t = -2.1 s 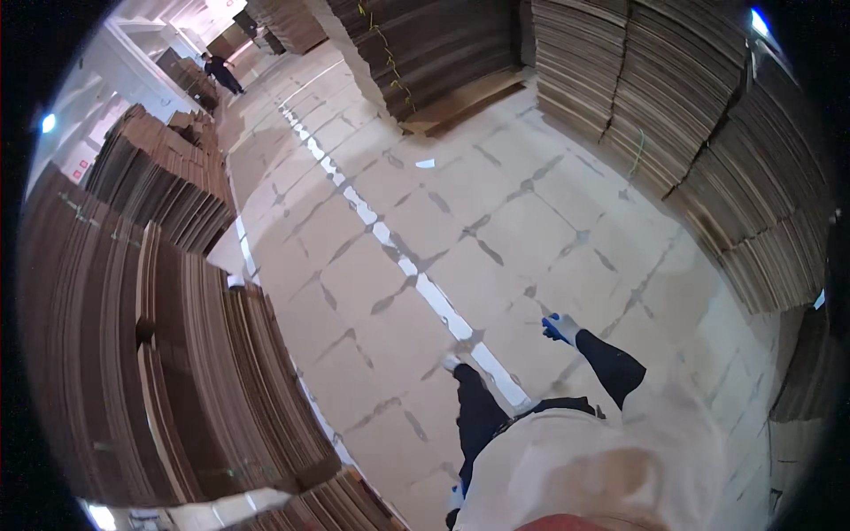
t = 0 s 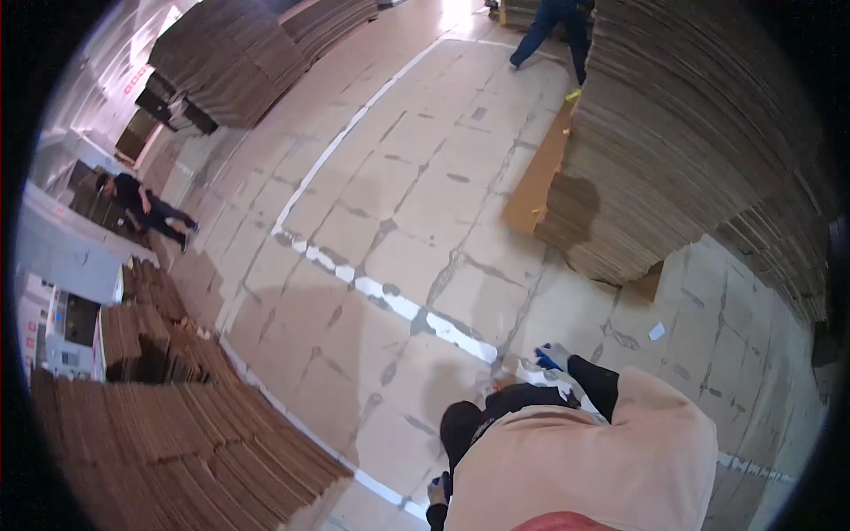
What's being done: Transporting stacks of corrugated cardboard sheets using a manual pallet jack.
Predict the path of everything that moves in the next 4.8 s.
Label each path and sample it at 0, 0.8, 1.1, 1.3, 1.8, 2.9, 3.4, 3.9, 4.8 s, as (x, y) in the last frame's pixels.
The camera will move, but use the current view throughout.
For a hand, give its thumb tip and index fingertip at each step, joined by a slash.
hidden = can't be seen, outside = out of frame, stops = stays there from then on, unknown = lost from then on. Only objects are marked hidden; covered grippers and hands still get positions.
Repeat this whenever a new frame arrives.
left hand: (446, 469)/(449, 474) (306, 224)/(307, 231) (305, 174)/(306, 182) (300, 163)/(299, 170) (307, 103)/(307, 107) (346, 26)/(344, 29) outside/(374, 1) outside outside
right hand: (537, 350)/(539, 356) (445, 237)/(443, 245) (417, 187)/(424, 187) (402, 117)/(402, 124) (396, 78)/(395, 83) (395, 18)/(394, 20) (415, 4)/(413, 5) outside outside

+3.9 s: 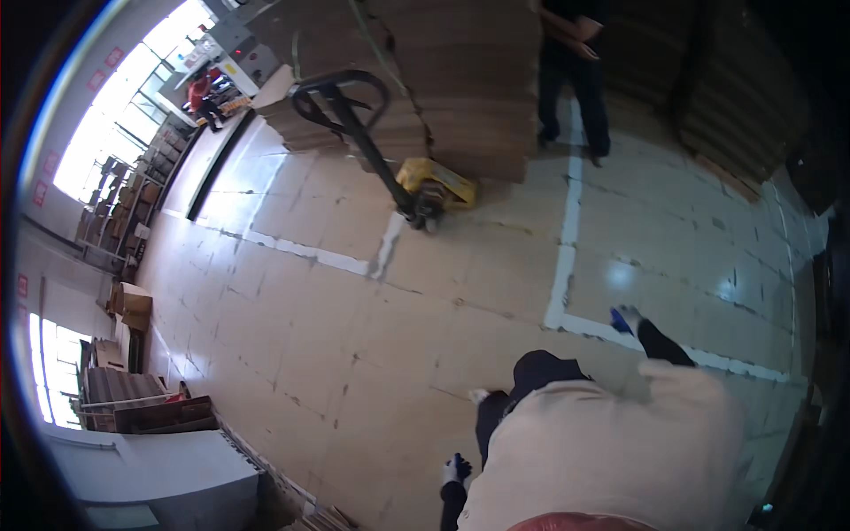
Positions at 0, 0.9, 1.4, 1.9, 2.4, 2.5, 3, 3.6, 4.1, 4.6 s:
yellow manual pallet jack: (428, 190) (380, 201) (384, 206) (369, 195) (395, 201) (394, 200) (390, 199) (391, 205) (389, 206) (380, 208)
left hand: (437, 465)/(442, 470) (281, 357)/(287, 362) (224, 296)/(229, 301) (242, 166)/(249, 166) (289, 105)/(289, 98) (284, 109)/(285, 103) (235, 212)/(241, 210) (248, 331)/(252, 321) stops
right hand: (583, 324)/(586, 326) (345, 73)/(350, 64) (409, 64)/(420, 58) (329, 72)/(343, 68) (319, 98)/(339, 87) (330, 102)/(347, 98) (286, 226)/(305, 221) (281, 353)/(288, 351) (268, 354)/(281, 344) (276, 356)/(285, 346)

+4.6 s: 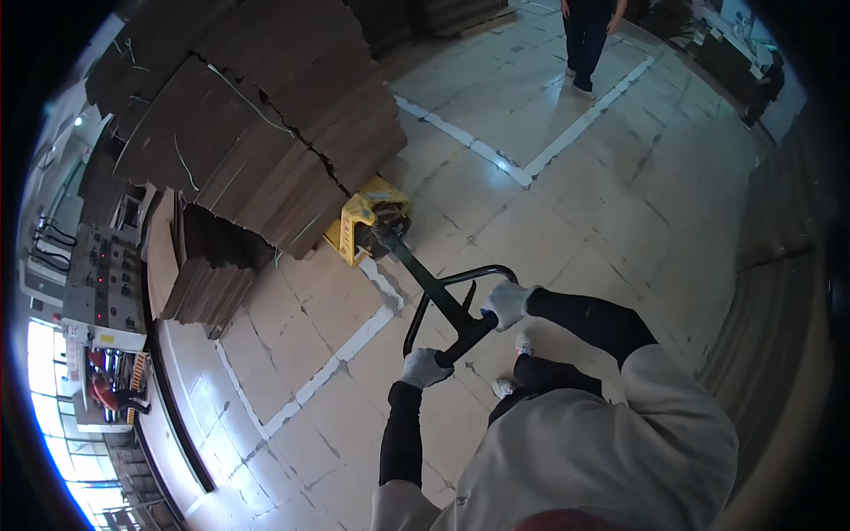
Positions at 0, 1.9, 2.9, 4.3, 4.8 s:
yellow manual pallet jack: (371, 220) (397, 199) (346, 246) (401, 196) (378, 190)
left hand: (451, 367)/(441, 364) (371, 248)/(355, 244) (387, 266)/(371, 265) (365, 257)/(348, 256) (311, 198)/(292, 194)
right hand: (501, 326)/(494, 314) (491, 178)/(493, 180) (631, 369)/(626, 371) (624, 362)/(620, 365) (577, 283)/(578, 288)

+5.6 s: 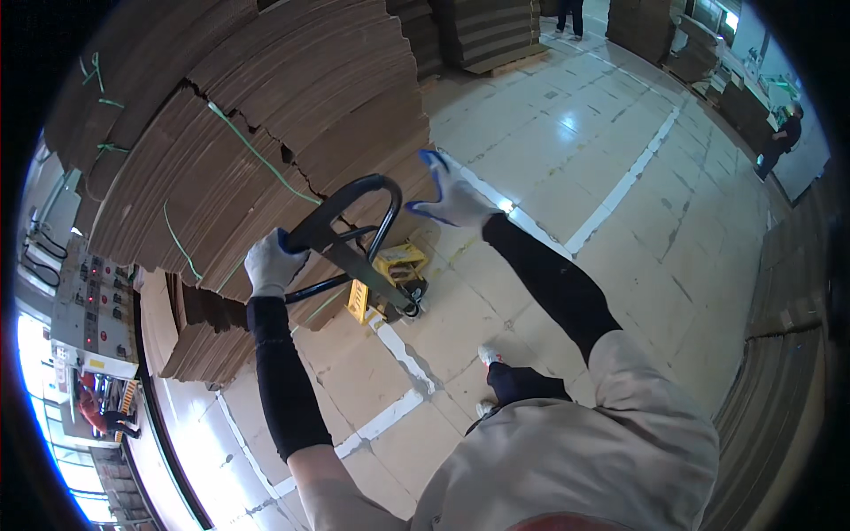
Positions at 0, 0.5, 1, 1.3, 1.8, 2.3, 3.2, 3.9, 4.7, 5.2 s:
yellow manual pallet jack: (389, 281) (351, 280) (352, 307) (367, 300) (366, 305) (317, 290) (400, 299) (441, 300) (441, 301) (408, 291)
left hand: (307, 248)/(287, 240) (282, 224)/(266, 220) (350, 347)/(341, 346) (387, 488)/(395, 488) (306, 399)/(311, 399) (257, 263)/(221, 237) (482, 457)/(469, 453) (481, 469)/(470, 463) (481, 463)/(468, 461) (515, 471)/(505, 469)
right hand: (416, 209)/(428, 155) (360, 176)/(363, 172) (394, 139)/(394, 135) (428, 116)/(433, 120) (441, 133)/(443, 130) (352, 164)/(345, 140) (538, 405)/(530, 390) (538, 419)/(524, 414) (537, 414)/(534, 410) (550, 437)/(549, 433)

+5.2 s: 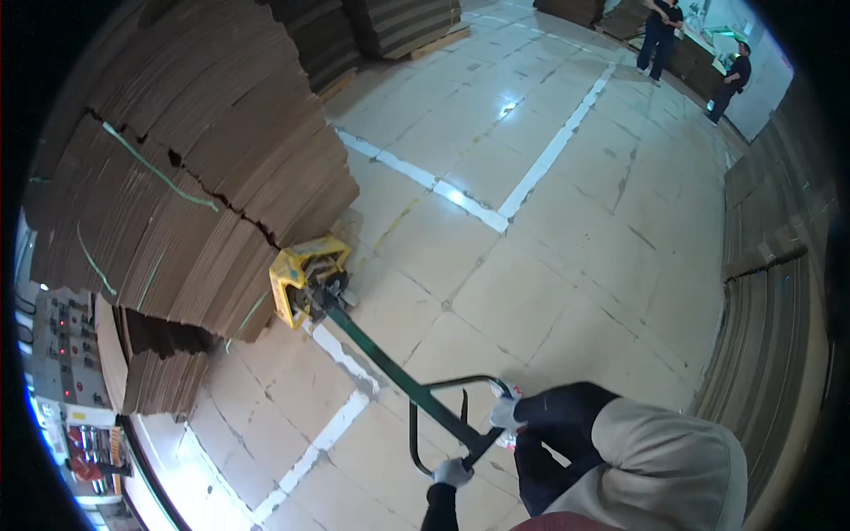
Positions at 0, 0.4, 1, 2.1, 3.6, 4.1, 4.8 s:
yellow manual pallet jack: (311, 279) (305, 282) (307, 302) (285, 360) (396, 210) (337, 227) (282, 328)
tall cardboard sheet stack with green straps: (179, 159) (179, 159) (179, 159) (179, 159) (270, 89) (218, 121) (190, 265)
left hand: (470, 469)/(458, 466) (395, 456)/(380, 458) (453, 463)/(444, 461) (348, 437)/(336, 437) (400, 421)/(366, 441) (439, 392)/(422, 409) (485, 448)/(473, 447)
right hand: (504, 424)/(502, 419) (452, 395)/(441, 386) (497, 410)/(487, 403) (402, 370)/(391, 343) (436, 349)/(418, 340) (462, 319)/(442, 313) (520, 409)/(515, 392)

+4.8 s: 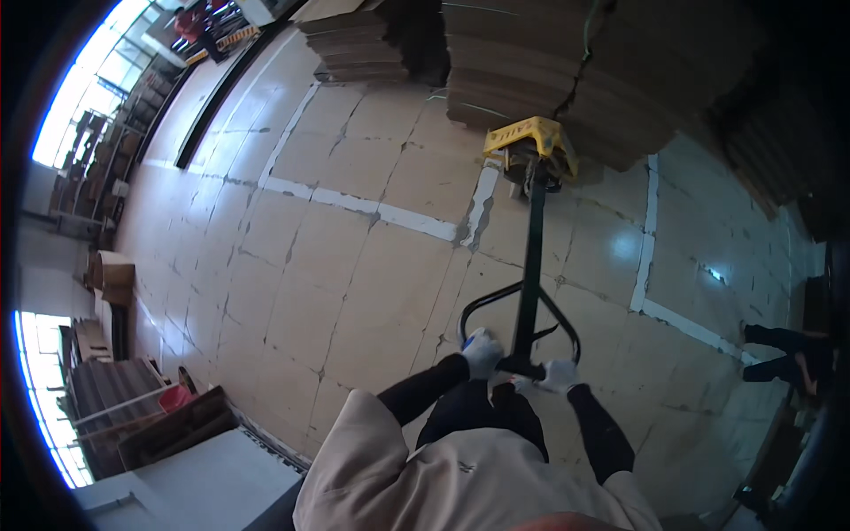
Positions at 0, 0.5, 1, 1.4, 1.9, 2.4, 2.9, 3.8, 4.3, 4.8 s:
yellow manual pallet jack: (533, 153) (500, 203) (495, 221) (476, 273) (418, 320) (406, 325) (395, 334) (382, 309) (419, 298) (467, 280)
tall cardboard sheet stack with green straps: (584, 66) (577, 104) (562, 130) (566, 157) (540, 153) (547, 132) (532, 131) (533, 114) (555, 114) (577, 105)
left hand: (495, 366)/(492, 355) (489, 305)/(489, 296) (475, 362)/(474, 352) (472, 410)/(474, 405) (468, 467)/(475, 461) (500, 368)/(491, 343) (509, 289)/(503, 246) (500, 295)/(504, 244) (560, 273)/(562, 232) (616, 234)/(612, 207)
right hand: (534, 381)/(544, 370) (546, 332)/(562, 317) (534, 381)/(547, 371) (530, 425)/(543, 416) (555, 479)/(571, 471) (668, 384)/(689, 369) (650, 421)/(675, 417) (647, 469)/(668, 477) (698, 403)/(716, 407) (723, 329)/(736, 329)

